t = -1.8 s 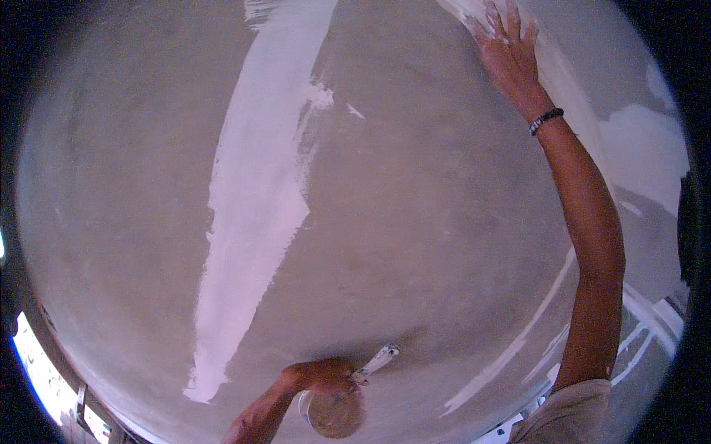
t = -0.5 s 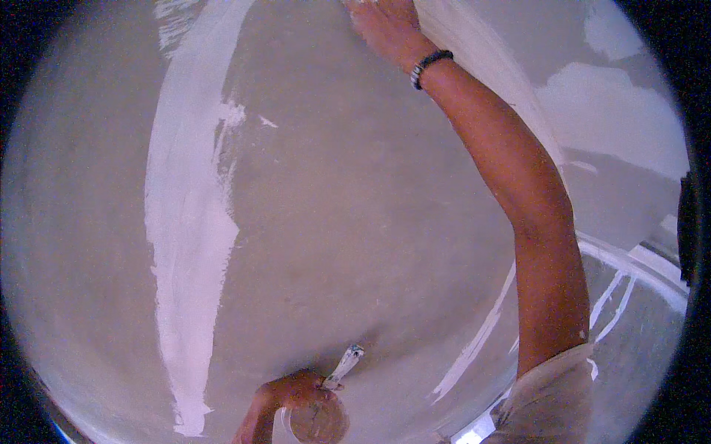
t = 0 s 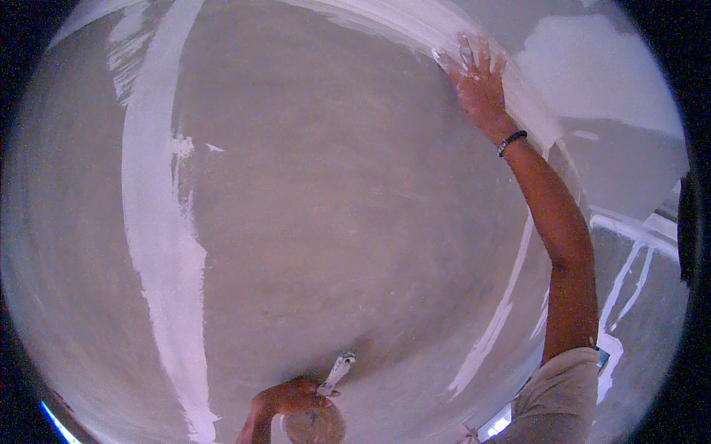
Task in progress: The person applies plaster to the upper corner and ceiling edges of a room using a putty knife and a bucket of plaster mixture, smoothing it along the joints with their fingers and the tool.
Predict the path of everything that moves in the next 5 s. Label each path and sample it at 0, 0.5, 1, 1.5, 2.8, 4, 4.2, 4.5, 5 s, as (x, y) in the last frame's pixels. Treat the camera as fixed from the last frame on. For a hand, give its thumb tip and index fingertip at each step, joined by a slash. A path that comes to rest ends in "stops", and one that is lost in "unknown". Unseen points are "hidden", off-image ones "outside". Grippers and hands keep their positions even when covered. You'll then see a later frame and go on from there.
small round plaster tub: (313, 425) (309, 429) (302, 428) (297, 431) (277, 432) (268, 424) (262, 420) (262, 423) (344, 414)
plaster-covered putty knife: (337, 373) (328, 374) (322, 373) (316, 375) (299, 376) (274, 367) (269, 355) (268, 358) (376, 374)
left hand: (330, 406)/(336, 397) (324, 406)/(330, 398) (319, 407)/(325, 399) (311, 408)/(318, 400) (288, 408)/(300, 400) (285, 402)/(282, 400) (282, 407)/(277, 405) (285, 413)/(281, 410) (368, 398)/(376, 395)
right hand: (466, 77)/(440, 51) (485, 88)/(469, 66) (491, 65)/(496, 56) (490, 58)/(489, 56) (517, 106)/(523, 82) outside outside outside (503, 244)/(482, 224)

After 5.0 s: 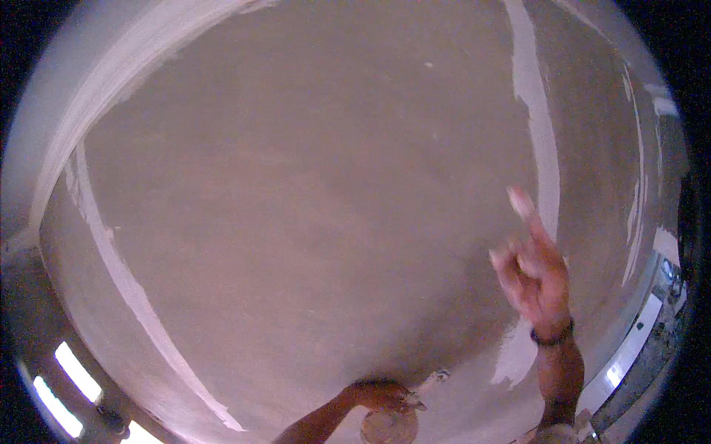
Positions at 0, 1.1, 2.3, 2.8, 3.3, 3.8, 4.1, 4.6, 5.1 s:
small round plaster tub: (389, 427) (408, 433) outside outside (550, 414) outside outside outside outside
plaster-covered putty knife: (428, 386) (452, 392) (367, 430) (385, 428) (507, 425) outside outside outside outside
left hand: (413, 414)/(428, 408) (430, 421)/(435, 417) outside outside/(407, 440) (533, 420)/(527, 419) outside outside outside outside
right hand: (537, 242)/(515, 202) outside outside outside (560, 313)/(537, 305) (511, 392)/(498, 387) (491, 411)/(480, 405) outside outside

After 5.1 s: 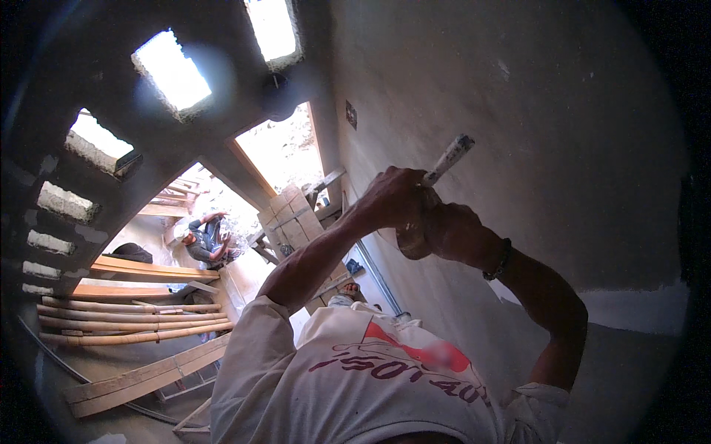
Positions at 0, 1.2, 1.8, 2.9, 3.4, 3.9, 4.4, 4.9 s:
small round plaster tub: (417, 228) (480, 190) (505, 125) (483, 88) (493, 91) (489, 84) (482, 82) (490, 83)
plaster-covered putty knife: (447, 161) (482, 86) (544, 69) (523, 40) (522, 40) (521, 30) stops
left hand: (417, 202)/(422, 189) (487, 133)/(487, 135) (533, 104)/(543, 107) (510, 65)/(526, 75) (513, 71)/(527, 74) (515, 60)/(529, 69) (508, 57)/(522, 67) (513, 62)/(525, 67)
right hand: (419, 236)/(424, 226) (555, 223)/(534, 188) unknown

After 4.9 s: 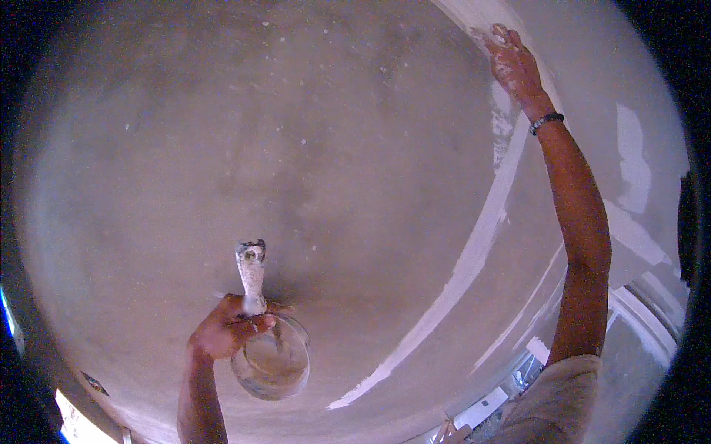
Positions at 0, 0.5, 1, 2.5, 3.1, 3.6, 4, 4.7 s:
small round plaster tub: (271, 359) (277, 354) (276, 352) (280, 350) (299, 334) (302, 333) (298, 335) (295, 341)
plaster-covered putty knife: (252, 277) (241, 278) (230, 274) (237, 275) (274, 262) (288, 263) (276, 264) (253, 269)
left hand: (275, 324)/(279, 312) (271, 317)/(275, 306) (262, 316)/(250, 299) (270, 315)/(269, 301) (298, 299)/(302, 287) (306, 302)/(312, 293) (297, 301)/(301, 292) (286, 307)/(281, 290)
right hand: (501, 56)/(479, 31) (521, 94)/(508, 70) (538, 115)/(528, 93) (531, 118)/(527, 94) (424, 14)/outside (490, 82)/(480, 53) (430, 1)/outside (510, 101)/(513, 80)

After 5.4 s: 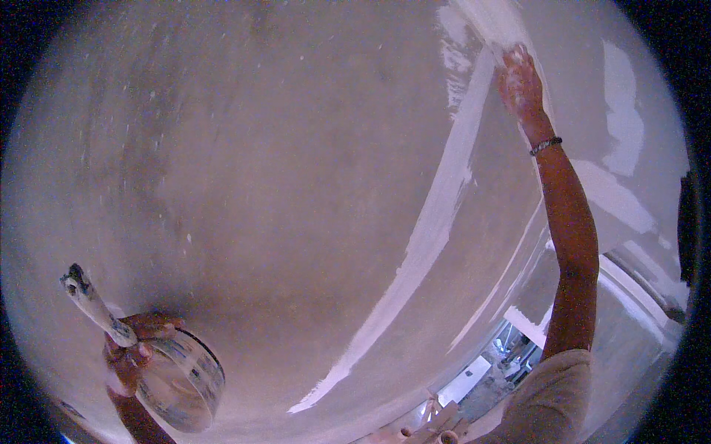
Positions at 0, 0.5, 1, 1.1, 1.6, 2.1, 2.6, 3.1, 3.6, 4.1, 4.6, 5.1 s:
small round plaster tub: (181, 380) (180, 383) (182, 378) (182, 377) (181, 373) (180, 373) (177, 374) (166, 371) (176, 373) (204, 405) (215, 412) (220, 402)
plaster-covered putty knife: (97, 306) (99, 313) (101, 306) (100, 306) (110, 306) (129, 296) (126, 291) (110, 285) (124, 284) (151, 297) (192, 317) (202, 309)
left hand: (144, 344)/(137, 325) (142, 349)/(138, 322) (138, 347)/(135, 325) (141, 349)/(132, 325) (145, 345)/(143, 325) (159, 341)/(159, 319) (157, 337)/(161, 321) (138, 330)/(136, 314) (161, 329)/(163, 312) (172, 359)/(173, 346) (190, 375)/(176, 351) (201, 365)/(186, 346)
right hand: (497, 66)/(495, 44) (486, 62)/(489, 41) (501, 83)/(503, 69) (496, 67)/(491, 52) (500, 101)/(503, 87) (451, 35)/(455, 31) outside (478, 81)/(489, 68) (465, 69)/(479, 63) (284, 418)/(261, 398) (230, 421)/(231, 410) (259, 425)/(227, 408)

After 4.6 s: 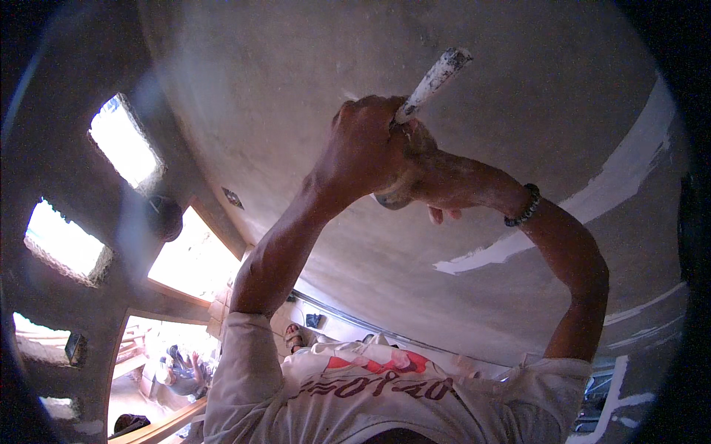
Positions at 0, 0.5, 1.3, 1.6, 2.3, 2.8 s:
small round plaster tub: (405, 169) (416, 162) (390, 150) (386, 154) (364, 163) (360, 174)
plaster-covered putty knife: (431, 85) (442, 84) (369, 72) (367, 79) (341, 94) (341, 109)
left hand: (407, 127)/(403, 109) (420, 123)/(414, 108) (382, 105)/(386, 94) (379, 112)/(382, 99) (351, 126)/(357, 113) (350, 141)/(355, 127)
right hand: (405, 195)/(409, 193) (427, 210)/(408, 190) unknown

